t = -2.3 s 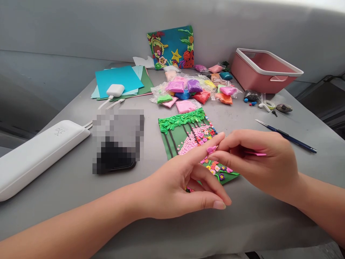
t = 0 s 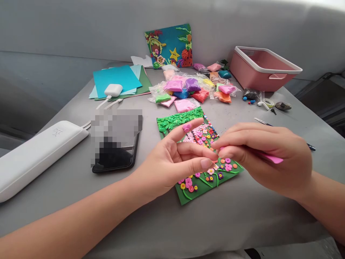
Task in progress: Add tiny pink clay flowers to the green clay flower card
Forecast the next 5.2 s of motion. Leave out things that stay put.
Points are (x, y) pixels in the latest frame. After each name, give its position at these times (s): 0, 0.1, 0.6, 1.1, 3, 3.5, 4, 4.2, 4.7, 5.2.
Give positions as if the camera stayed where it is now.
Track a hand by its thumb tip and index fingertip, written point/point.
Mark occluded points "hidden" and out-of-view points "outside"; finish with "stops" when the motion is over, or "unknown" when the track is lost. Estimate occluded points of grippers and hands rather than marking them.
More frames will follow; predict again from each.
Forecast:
pink plastic sculpting tool: (265, 155) (259, 152) (264, 155) (263, 143) (262, 162) (251, 160) (278, 126) (252, 154) (232, 168) (229, 168)
tiny pink clay flower: (187, 127) (188, 129) (189, 129) (190, 130) (203, 147) (204, 147) (213, 121) (209, 178) (207, 187) hidden
left hand: (215, 166)/(203, 121) (218, 171)/(203, 122) (219, 177)/(207, 125) (215, 164)/(203, 123) (226, 182)/(224, 149) (224, 182)/(223, 154) (207, 141)/(204, 132) (189, 122)/(192, 130) (199, 139)/(193, 162) (203, 179)/(205, 174)
right hand: (218, 151)/(217, 157) (215, 154)/(223, 160) (218, 152)/(217, 156) (219, 146)/(215, 150) unknown

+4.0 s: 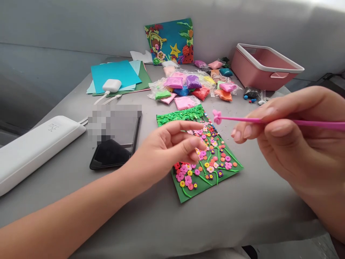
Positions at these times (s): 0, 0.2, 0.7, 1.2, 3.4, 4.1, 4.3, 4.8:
pink plastic sculpting tool: (286, 122) (255, 152) (233, 166) (229, 166) (268, 146) (264, 176) (267, 179) (280, 148)
tiny pink clay flower: (217, 117) (210, 177) (207, 185) hidden (204, 183) stops
left hand: (208, 138)/(205, 130) (190, 119)/(193, 127) (200, 136)/(194, 160) (203, 177)/(205, 172) (195, 133)/(199, 144) (220, 161)/(207, 132) (220, 162)/(206, 131) (212, 142)/(212, 151)
right hand: (269, 121)/(273, 122) (229, 175)/(239, 177) (220, 186)/(225, 186) (217, 184)/(220, 185) (273, 163)/(221, 157) (216, 157)/(212, 161) (219, 155)/(215, 164) (241, 128)/(237, 138)

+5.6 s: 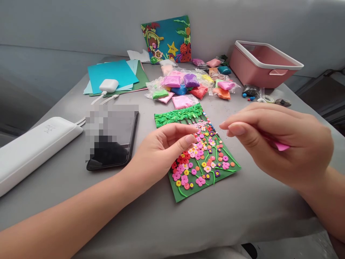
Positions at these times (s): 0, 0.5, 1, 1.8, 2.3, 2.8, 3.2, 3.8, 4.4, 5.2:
pink plastic sculpting tool: (278, 145) (281, 143) (288, 142) (248, 153) (265, 162) (248, 177) (251, 183) (290, 148) (280, 149) (274, 150)
tiny pink clay flower: hidden hidden hidden (201, 149) (188, 128) (185, 127) (182, 126) (172, 119) (170, 117) (193, 134)
left hand: (204, 135)/(200, 134) (207, 145)/(204, 145) (200, 149)/(210, 140) (197, 171)/(206, 185) (209, 149)/(209, 124) (214, 161)/(205, 121) (215, 163)/(203, 124) (193, 129)/(191, 125) (201, 141)/(190, 118) (216, 168)/(214, 132)
right hand: (230, 126)/(226, 137) (226, 130)/(229, 135) (231, 125)/(234, 138) (206, 166)/(201, 159) (209, 162)/(208, 148) (214, 157)/(205, 159) (218, 156)/(206, 163) (242, 124)/(245, 141) (220, 138)/(227, 140) (223, 142)/(225, 142)

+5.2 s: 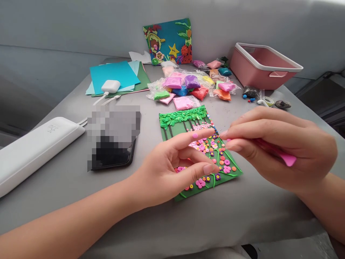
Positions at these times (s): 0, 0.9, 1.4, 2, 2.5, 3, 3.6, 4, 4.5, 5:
pink plastic sculpting tool: (275, 151) (270, 153) (262, 151) (248, 181) (255, 187) (261, 189) (294, 157) (290, 158) (270, 158) (268, 156)
tiny pink clay flower: (195, 135) (205, 150) (209, 156) (196, 133) (187, 125) (180, 118) (182, 124) (185, 125) (187, 127) (183, 125)
left hand: (218, 168)/(215, 133) (214, 181)/(229, 148) (214, 181)/(218, 177) (219, 157)/(215, 133) (216, 164)/(211, 123) (214, 167)/(199, 118) (215, 154)/(199, 128) (215, 161)/(201, 129) (216, 155)/(203, 131) (204, 140)/(201, 132)
right hand: (225, 142)/(227, 143) (217, 150)/(211, 145) (214, 153)/(214, 154) (216, 157)/(218, 166) (225, 159)/(215, 166) (228, 158)/(213, 163) (238, 135)/(243, 136) (230, 142)/(234, 144) (226, 146)/(226, 154) (226, 141)/(223, 148)

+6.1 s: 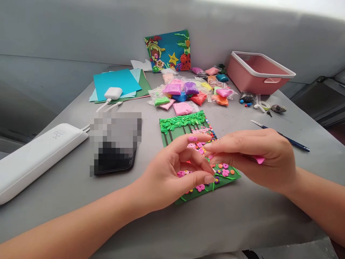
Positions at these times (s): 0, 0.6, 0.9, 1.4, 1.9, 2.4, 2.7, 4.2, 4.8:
pink plastic sculpting tool: (258, 158) (249, 160) (250, 159) (243, 180) (249, 180) (263, 154) (260, 159) (255, 160) (253, 151)
tiny pink clay flower: (192, 139) (208, 155) (209, 156) (185, 132) (183, 129) (179, 130) (182, 132) (189, 136) (200, 147)
left hand: (216, 179)/(211, 141) (220, 189)/(222, 140) (214, 191)/(227, 146) (210, 168)/(203, 124) (212, 173)/(202, 126) (203, 142)/(199, 131) (212, 163)/(200, 134) (214, 168)/(208, 134) (219, 184)/(220, 142)
right hand: (213, 158)/(208, 160) (208, 157)/(228, 160) (206, 159)/(229, 160) (210, 168)/(199, 160) (216, 163)/(208, 166) (225, 137)/(219, 143) (215, 152)/(214, 154) (215, 154)/(213, 160) (212, 150)/(217, 149)

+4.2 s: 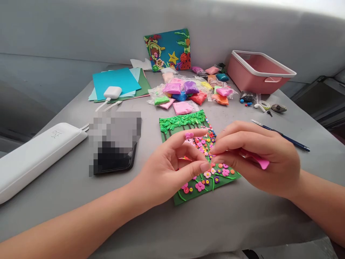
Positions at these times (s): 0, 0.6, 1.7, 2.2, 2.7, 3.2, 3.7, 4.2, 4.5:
pink plastic sculpting tool: (256, 159) (254, 150) (250, 150) (268, 157) (248, 159) (246, 157) (243, 160) (242, 162) (230, 184)
tiny pink clay flower: (189, 135) (200, 146) (204, 151) (197, 145) (194, 143) (196, 145) (195, 161) (194, 178) (194, 189)
left hand: (215, 168)/(209, 134) (220, 184)/(220, 141) (216, 183)/(221, 148) (218, 173)/(214, 147) (218, 175)/(211, 144) (216, 174)/(211, 146) (203, 144)/(201, 139) (202, 132)/(200, 130) (191, 134)/(196, 141)
right hand: (215, 154)/(213, 160) (213, 149)/(218, 149) (206, 152)/(225, 150) (229, 162)/(234, 160) (232, 158)/(226, 167) (229, 155)/(221, 165) unknown

